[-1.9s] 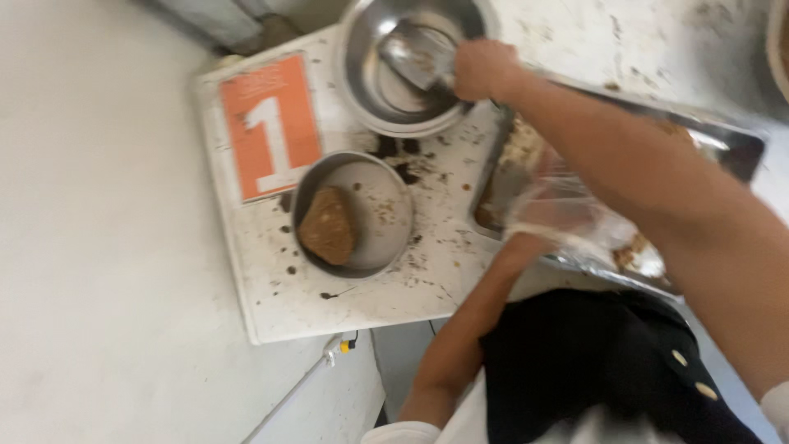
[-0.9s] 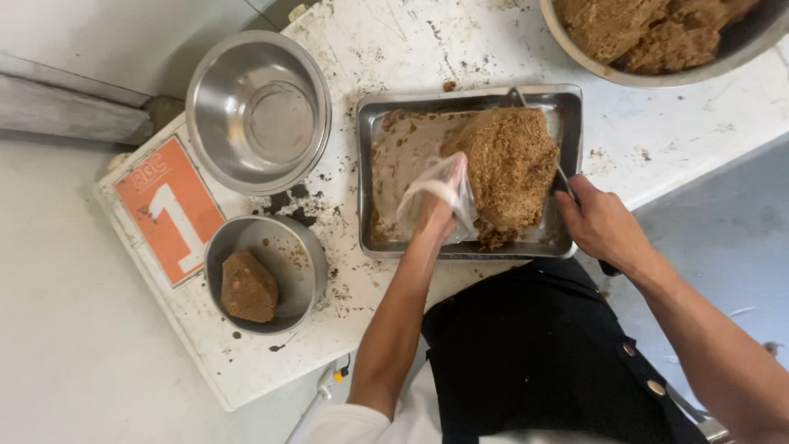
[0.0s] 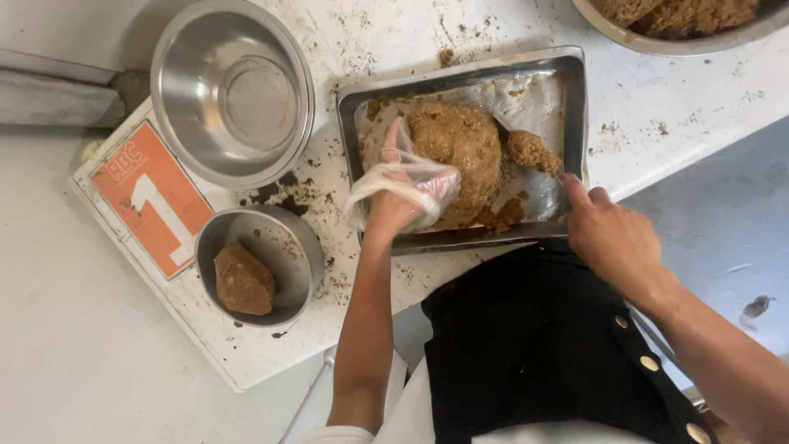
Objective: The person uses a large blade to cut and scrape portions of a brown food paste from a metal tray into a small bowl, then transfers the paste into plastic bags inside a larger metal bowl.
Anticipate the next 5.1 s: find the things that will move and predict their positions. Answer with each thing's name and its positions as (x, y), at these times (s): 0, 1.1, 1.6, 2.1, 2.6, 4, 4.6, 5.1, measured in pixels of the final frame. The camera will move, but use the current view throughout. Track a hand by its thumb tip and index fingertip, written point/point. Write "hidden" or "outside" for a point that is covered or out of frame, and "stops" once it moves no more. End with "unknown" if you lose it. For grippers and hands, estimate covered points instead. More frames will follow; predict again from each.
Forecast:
steel cleaver with black handle: (533, 152) (486, 122) (507, 151) (515, 137) (502, 139) (509, 139) (515, 139) (504, 147)
large lump of brown paste: (454, 158) (464, 152) (477, 142) (502, 181) (482, 191) (480, 172) (469, 187) (471, 183)
rectangular steel tray: (464, 150) (464, 150) (464, 150) (464, 150) (464, 150) (494, 148) (488, 163) (493, 168)
left hand: (448, 179)/(394, 117) (454, 155)/(436, 135) (457, 154)/(440, 152) (452, 153)/(445, 164) (448, 153)/(443, 148) (452, 138)/(444, 144) (446, 157)/(425, 144) (448, 157)/(427, 143)
right hand: (577, 212)/(575, 173) (524, 188)/(529, 158) (533, 218)/(544, 210) (532, 188)/(544, 181) (511, 192)/(516, 189) (515, 213)/(528, 203) (519, 209)/(534, 198) (519, 209)/(525, 195)

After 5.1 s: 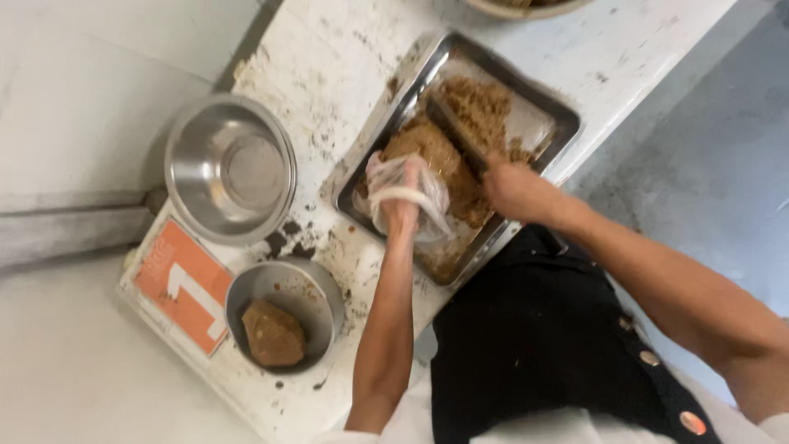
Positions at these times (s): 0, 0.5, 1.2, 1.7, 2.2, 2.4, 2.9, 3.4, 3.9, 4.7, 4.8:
steel cleaver with black handle: (459, 136) (479, 162) (447, 118) (432, 120) (438, 143) (449, 130) (422, 137) (423, 143) (441, 150) (465, 110) (490, 92)
large lump of brown paste: (432, 166) (423, 157) (422, 162) (415, 158) (423, 170) (422, 170) (422, 171) (423, 178) (403, 174) (432, 152) (441, 150)
rectangular steel tray: (456, 157) (439, 135) (437, 130) (433, 146) stops
left hand: (417, 162)/(399, 159) (427, 177)/(391, 179) (427, 193)/(396, 173) (427, 198)/(399, 174) (427, 203)/(399, 179) (425, 201)/(396, 177) (425, 200)/(391, 176) (422, 204)/(382, 171) (394, 193)/(366, 179) (430, 188)/(413, 176) (426, 187)/(412, 177)
right hand: (490, 182)/(494, 172) (505, 206)/(516, 197) (484, 154)/(489, 138) (468, 167)/(481, 159) (494, 178)/(492, 164) (486, 157)/(502, 158) (465, 171)/(476, 160) (479, 176)/(480, 165) (494, 158)/(500, 156) (491, 157)/(504, 162) (511, 139)/(524, 141)

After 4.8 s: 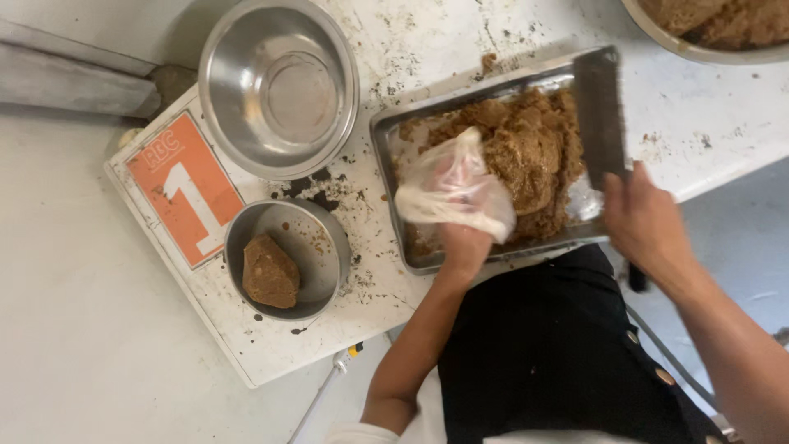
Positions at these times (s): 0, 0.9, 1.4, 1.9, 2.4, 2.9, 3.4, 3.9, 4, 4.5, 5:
steel cleaver with black handle: (600, 121) (579, 120) (555, 132) (543, 131) (540, 138) (530, 153) (550, 143) (523, 137) (534, 129) (513, 123) (496, 137)
large lump of brown paste: (520, 163) (503, 161) (507, 168) (504, 175) (504, 169) (497, 176) (492, 161) (476, 159) (480, 154) (480, 147) (470, 158)
left hand: (487, 195)/(477, 179) (498, 187)/(455, 149) (503, 202)/(479, 165) (502, 207)/(472, 167) (506, 196)/(473, 160) (473, 202)/(450, 172) (444, 180)/(448, 175) (466, 197)/(465, 207) (471, 185)/(468, 192) (485, 170)/(467, 141) (470, 173)/(455, 162)
right hand: (602, 181)/(611, 186) (595, 205)/(600, 208) (583, 193)/(600, 201) (570, 193)/(590, 191) (558, 192)/(576, 192) (560, 201)/(570, 200) (559, 192)/(567, 209) (545, 188)/(561, 193) (557, 193)/(571, 195) (523, 190)/(545, 173) (517, 201)/(528, 172)

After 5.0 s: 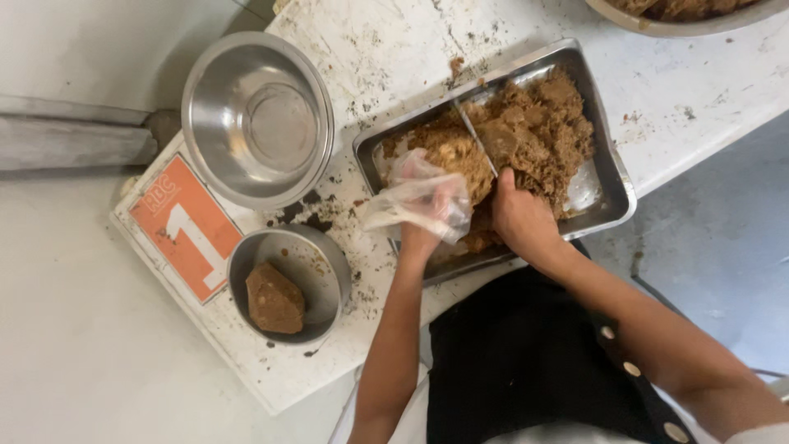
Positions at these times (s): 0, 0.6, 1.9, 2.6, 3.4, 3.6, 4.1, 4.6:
steel cleaver with black handle: (477, 139) (516, 136) (494, 138) (526, 135) (493, 144) (468, 175) (478, 166) (461, 150)
large lump of brown paste: (451, 164) (449, 174) (449, 182) (447, 193) (467, 182) (471, 183) (473, 189) (477, 189)
left hand: (453, 179)/(437, 170) (443, 210)/(430, 204) (441, 211)/(433, 204) (431, 210)/(425, 201) (457, 206)/(443, 190) (462, 206)/(450, 192) (460, 212)/(446, 191) (458, 210)/(443, 197)
right hand: (506, 200)/(514, 170) (518, 215)/(534, 198) (506, 226)/(522, 203) (529, 220)/(542, 212) (557, 194)/(558, 171) (549, 211)/(558, 211) (560, 200)/(562, 188) (526, 165)/(526, 156)

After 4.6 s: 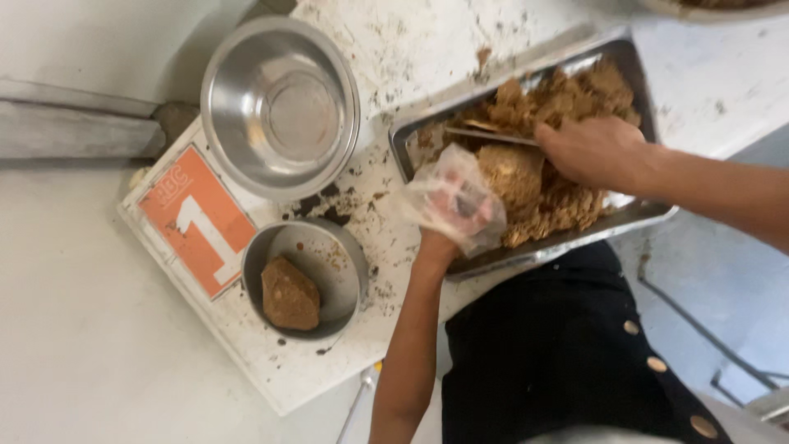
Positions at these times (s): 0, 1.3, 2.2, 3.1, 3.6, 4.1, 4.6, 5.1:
steel cleaver with black handle: (493, 136) (545, 138) (562, 130) (536, 113) (523, 136) (559, 168) (550, 184) (566, 150)
large lump of brown paste: (508, 178) (495, 176) (500, 181) (512, 176) (501, 173) (505, 189) (514, 197) (521, 178)
left hand: (487, 199)/(472, 186) (457, 201)/(455, 189) (445, 213)/(432, 171) (531, 196)/(485, 135) (515, 197)/(464, 137) (495, 202)/(457, 166) (516, 193)/(493, 170) (502, 198)/(499, 200)
right hand: (564, 150)/(563, 142) (587, 190)/(602, 196) (588, 194)/(590, 205) (563, 173)/(576, 164) (559, 194)/(561, 177) (583, 227)/(596, 218) (592, 235)/(601, 219) (597, 212)/(612, 206)

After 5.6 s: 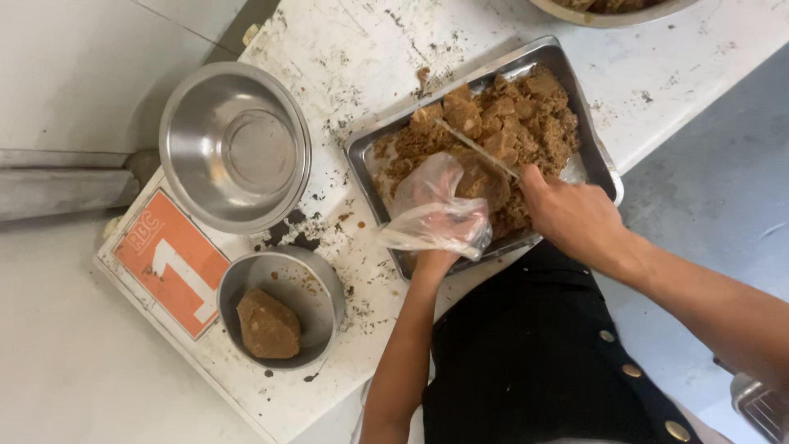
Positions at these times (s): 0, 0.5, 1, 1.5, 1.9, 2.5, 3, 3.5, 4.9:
steel cleaver with black handle: (478, 149) (488, 151) (478, 145) (458, 141) (459, 156) (452, 161) (450, 185) (442, 170) (474, 143)
large lump of brown paste: (475, 185) (467, 186) (463, 191) (461, 188) (464, 194) (459, 195) (454, 207) (460, 209) (450, 174)
left hand: (475, 204)/(462, 189) (462, 216)/(440, 179) (448, 219)/(429, 181) (444, 219)/(433, 184) (453, 214)/(440, 195) (472, 193)/(455, 191) (459, 234)/(430, 209) (453, 211)/(439, 183) (448, 214)/(410, 186)
right hand: (538, 200)/(544, 189) (534, 196)/(542, 189) (523, 194)/(537, 189) (512, 185)/(523, 176) (511, 182)/(522, 178) (511, 191)/(513, 184) (527, 204)/(528, 200) (511, 193)/(509, 185) (509, 190)/(519, 185)

